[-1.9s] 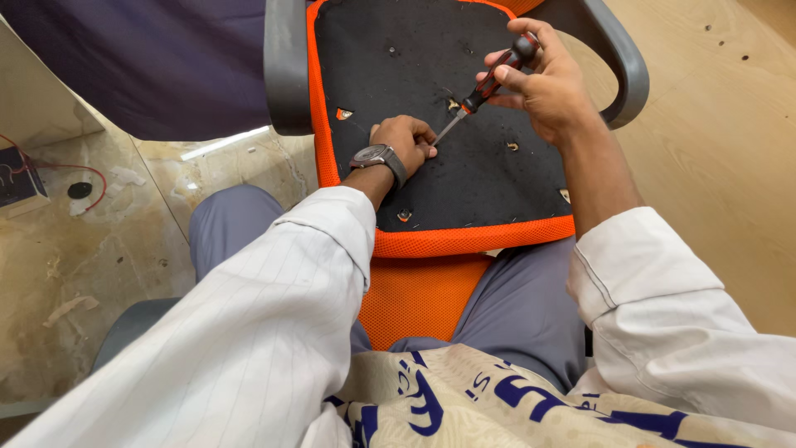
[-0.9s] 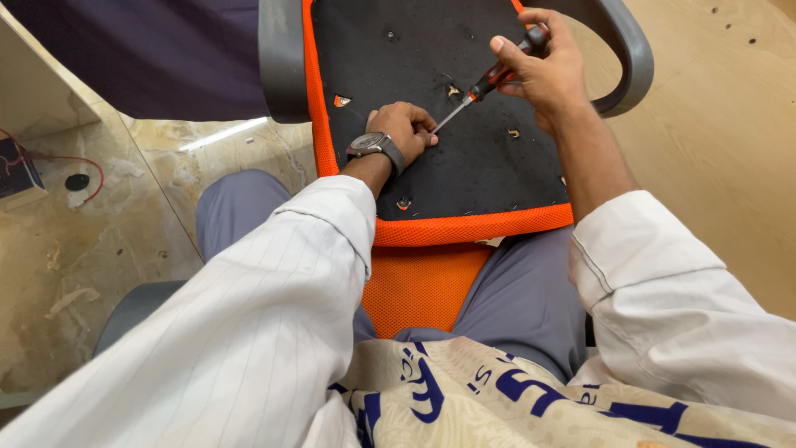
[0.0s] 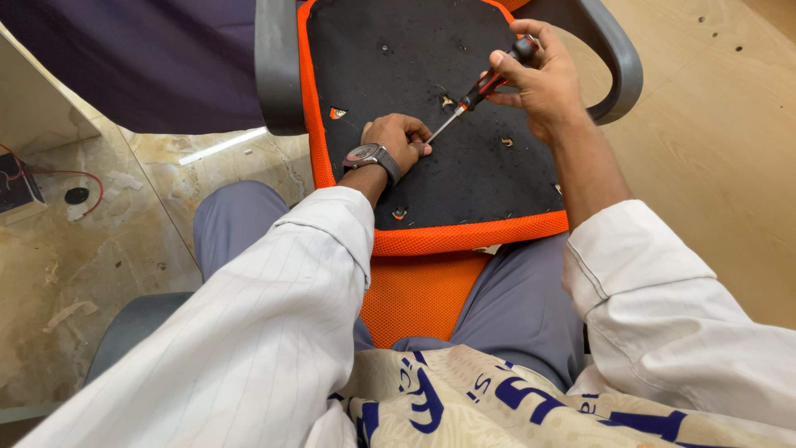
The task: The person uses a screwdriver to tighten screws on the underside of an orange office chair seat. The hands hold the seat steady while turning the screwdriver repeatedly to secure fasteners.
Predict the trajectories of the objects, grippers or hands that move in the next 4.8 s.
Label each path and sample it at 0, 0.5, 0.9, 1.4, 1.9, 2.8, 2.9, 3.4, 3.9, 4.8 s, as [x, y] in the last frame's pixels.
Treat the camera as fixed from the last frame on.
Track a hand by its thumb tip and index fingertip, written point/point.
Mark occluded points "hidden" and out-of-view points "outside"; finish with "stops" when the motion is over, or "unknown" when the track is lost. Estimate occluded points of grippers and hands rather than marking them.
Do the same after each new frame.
red and black screwdriver: [481, 90] [479, 90] [476, 91] [479, 90] [482, 101] [481, 93] [482, 93] [487, 103] [492, 108] [488, 111]
right hand: [497, 58]/[511, 34] [490, 59]/[508, 38] [488, 62]/[507, 19] [486, 74]/[501, 30] [497, 83]/[510, 42] [496, 78]/[509, 50] [491, 75]/[504, 45] [505, 86]/[515, 56] [513, 86]/[525, 59] [515, 97]/[521, 59]

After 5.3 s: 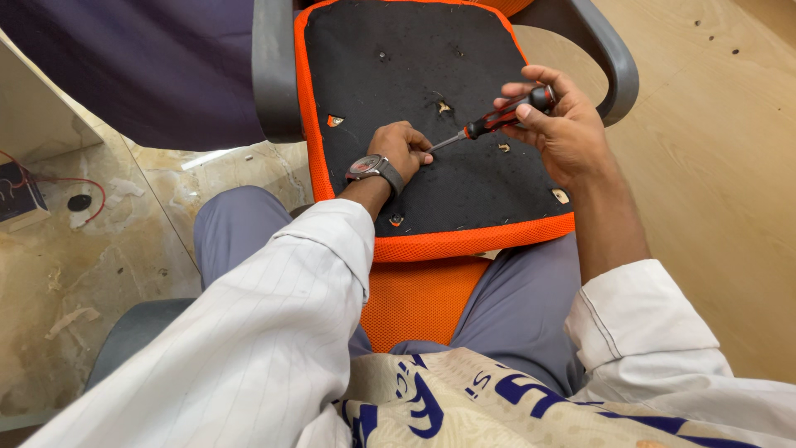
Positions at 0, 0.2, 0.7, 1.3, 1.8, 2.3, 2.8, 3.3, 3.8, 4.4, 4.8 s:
right hand: [520, 106]/[527, 72] [513, 96]/[518, 83] [513, 92]/[525, 88] [499, 105]/[509, 69] [509, 103]/[520, 70] [514, 108]/[526, 73] [515, 98]/[534, 60] [518, 100]/[529, 66] [522, 98]/[534, 58] [521, 97]/[536, 76] [513, 85]/[523, 78]

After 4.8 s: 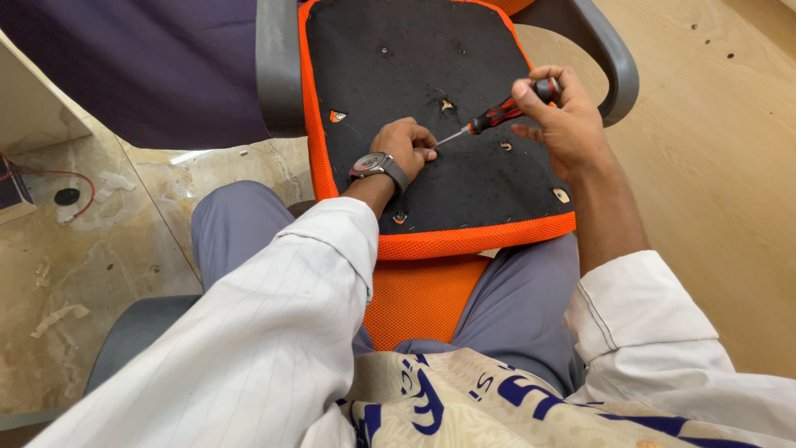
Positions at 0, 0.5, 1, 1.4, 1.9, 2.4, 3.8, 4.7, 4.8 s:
right hand: [516, 82]/[526, 75] [522, 95]/[532, 100] [504, 90]/[524, 82] [514, 82]/[528, 92] [515, 79]/[524, 85] [507, 72]/[521, 70] [512, 84]/[520, 64] stops

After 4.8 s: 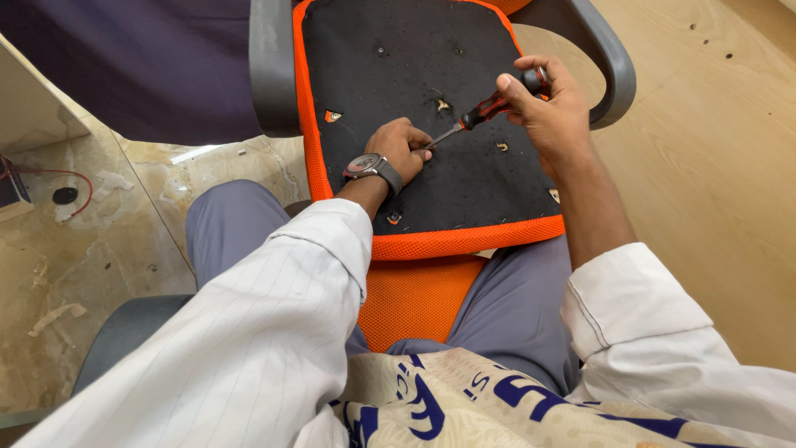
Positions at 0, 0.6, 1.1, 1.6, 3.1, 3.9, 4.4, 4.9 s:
red and black screwdriver: [486, 111] [495, 125] [492, 120] [492, 112] stops
right hand: [501, 80]/[515, 64] [519, 92]/[529, 93] [513, 92]/[525, 88] [516, 81]/[520, 65] [501, 81]/[520, 63] [500, 90]/[512, 52] [511, 90]/[525, 46] [507, 97]/[523, 60]

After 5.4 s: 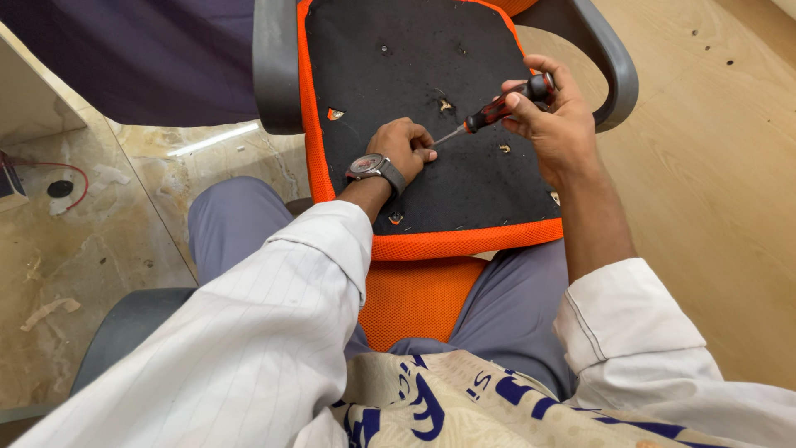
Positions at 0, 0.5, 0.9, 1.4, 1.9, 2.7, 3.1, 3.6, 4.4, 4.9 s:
right hand: [510, 94]/[527, 59] [506, 96]/[527, 60] [514, 95]/[527, 60] [516, 92]/[526, 64] [521, 95]/[532, 57] [514, 82]/[526, 81] [507, 83]/[527, 68] [500, 85]/[527, 41] [505, 100]/[522, 53] [516, 93]/[526, 53]

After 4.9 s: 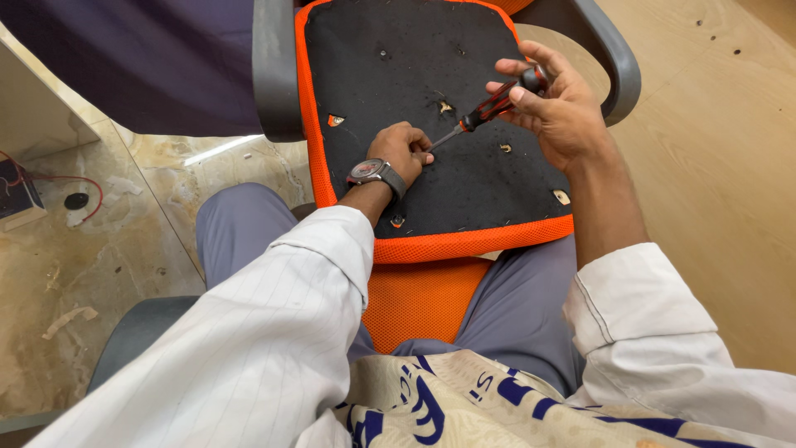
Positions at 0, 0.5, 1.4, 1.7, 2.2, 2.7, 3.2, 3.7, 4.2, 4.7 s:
red and black screwdriver: [486, 111] [489, 112] [495, 119] [487, 110] [487, 109] [490, 113] [484, 112] [485, 106] [502, 115] [495, 109]
left hand: [432, 158]/[427, 151] [431, 160]/[426, 153] [430, 158]/[427, 153] [430, 158]/[426, 152] [430, 156]/[427, 151] [430, 155]/[428, 148] [427, 154]/[424, 149] [446, 184]/[432, 148] [446, 194]/[447, 163] [426, 252]/[432, 162]
right hand: [514, 90]/[523, 49] [518, 92]/[521, 55] [514, 84]/[523, 86] [513, 93]/[519, 50] [512, 91]/[522, 53] [517, 89]/[528, 59] [504, 94]/[516, 57] [501, 96]/[516, 52] [525, 84]/[537, 66] [513, 75]/[528, 51]

